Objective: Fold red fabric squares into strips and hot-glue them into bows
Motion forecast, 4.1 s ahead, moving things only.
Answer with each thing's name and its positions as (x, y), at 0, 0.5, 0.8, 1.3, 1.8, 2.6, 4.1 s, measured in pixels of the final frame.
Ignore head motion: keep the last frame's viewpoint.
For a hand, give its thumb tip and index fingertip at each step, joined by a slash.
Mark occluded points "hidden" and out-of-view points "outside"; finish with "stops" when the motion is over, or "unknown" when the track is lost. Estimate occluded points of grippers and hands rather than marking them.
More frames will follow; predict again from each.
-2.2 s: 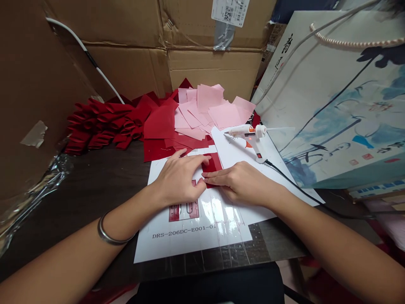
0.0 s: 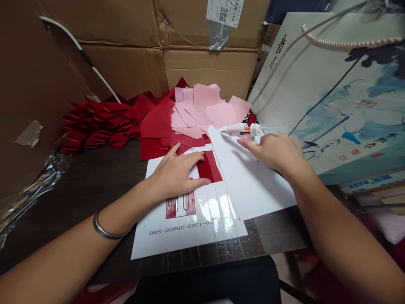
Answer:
white hot glue gun: (246, 132) (241, 131) (235, 136) (234, 137) (234, 137) (235, 138) (239, 152)
right hand: (240, 141)/(258, 151) (236, 140)/(233, 142) (232, 145)/(230, 150) (233, 145)/(228, 147) (232, 145)/(230, 146) (231, 146)/(235, 151) (238, 161)/(245, 166)

